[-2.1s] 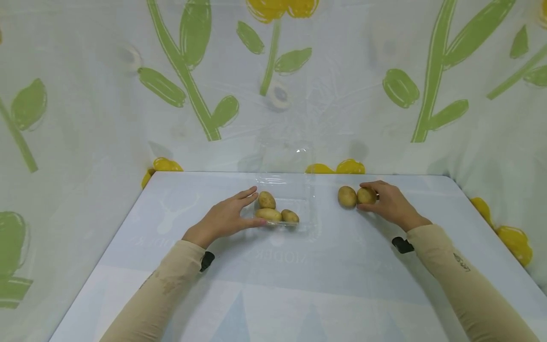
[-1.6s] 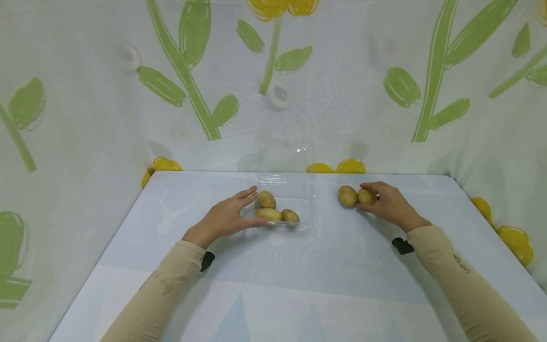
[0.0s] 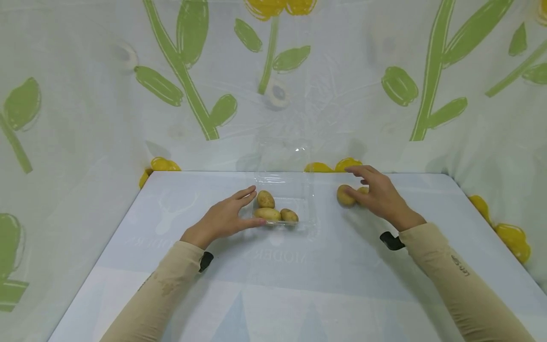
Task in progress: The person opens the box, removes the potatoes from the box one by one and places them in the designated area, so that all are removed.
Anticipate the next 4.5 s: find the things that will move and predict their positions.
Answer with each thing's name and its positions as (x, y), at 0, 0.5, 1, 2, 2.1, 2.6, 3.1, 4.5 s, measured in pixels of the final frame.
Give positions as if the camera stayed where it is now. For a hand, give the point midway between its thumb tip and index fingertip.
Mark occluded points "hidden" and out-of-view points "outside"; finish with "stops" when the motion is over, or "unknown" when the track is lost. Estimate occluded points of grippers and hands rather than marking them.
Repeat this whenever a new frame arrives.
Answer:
right hand: (344, 181) (327, 179) (310, 183) (280, 209) stops

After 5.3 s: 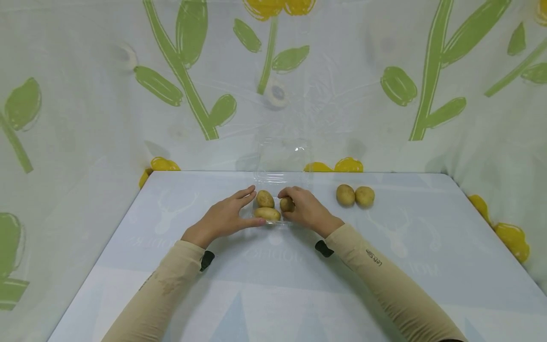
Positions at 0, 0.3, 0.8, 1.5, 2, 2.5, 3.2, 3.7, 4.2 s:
small brown potato: (287, 204) (288, 204) (291, 206) (290, 203) (295, 198) (307, 198) (332, 203) (351, 207) (360, 211)
right hand: (279, 207) (280, 209) (284, 209) (283, 206) (286, 201) (298, 202) (324, 207) (343, 209) (352, 212)

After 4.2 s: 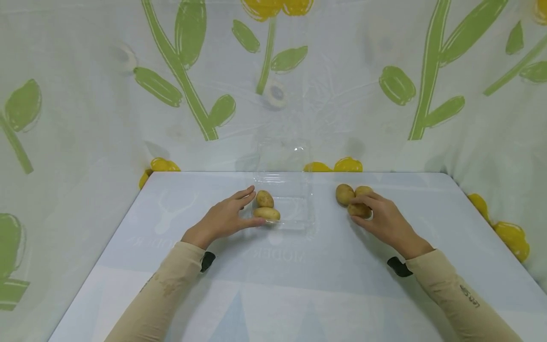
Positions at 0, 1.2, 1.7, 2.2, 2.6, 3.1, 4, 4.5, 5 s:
right hand: (351, 211) (352, 212) (352, 213) (351, 212) (349, 209) (344, 196) (303, 187) (283, 190) (271, 188)

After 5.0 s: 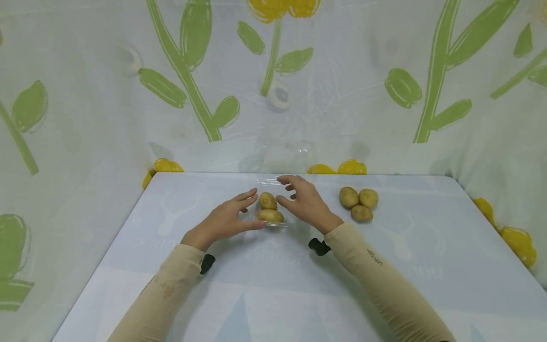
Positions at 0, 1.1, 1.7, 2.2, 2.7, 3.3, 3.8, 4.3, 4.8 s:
oblong spotted potato: (268, 201) (268, 201) (274, 200) (285, 203) (289, 207) (290, 209) (292, 210) (295, 201) (315, 198)
right hand: (275, 190) (262, 196) (268, 197) (278, 200) (282, 208) (284, 213) (286, 213) (287, 205) (308, 201)

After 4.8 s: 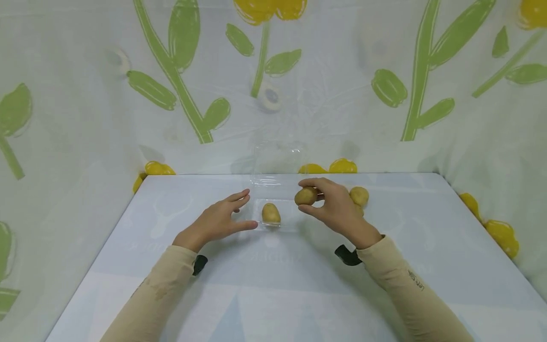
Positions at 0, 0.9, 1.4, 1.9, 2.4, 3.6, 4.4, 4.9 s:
oblong spotted potato: (306, 197) (360, 199) (378, 202) (377, 207) (375, 209) (376, 215) stops
right hand: (300, 199) (354, 200) (372, 201) (372, 205) (370, 207) (369, 202) (352, 192) (330, 195)

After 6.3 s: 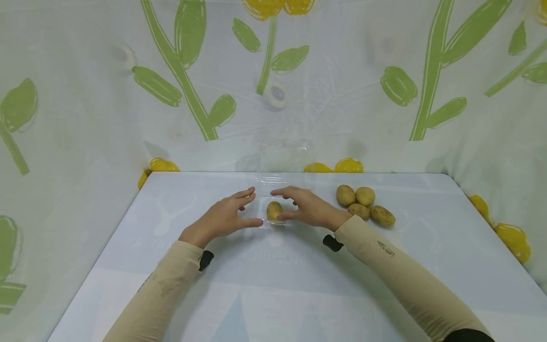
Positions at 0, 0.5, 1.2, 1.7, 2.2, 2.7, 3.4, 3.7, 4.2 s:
pale yellow oval potato: (275, 212) (274, 211) (280, 210) (283, 211) (287, 212) (291, 213) (292, 214) (292, 213) (295, 203)
right hand: (272, 206) (267, 210) (272, 215) (274, 217) (278, 216) (283, 218) (285, 218) (285, 217) (288, 206)

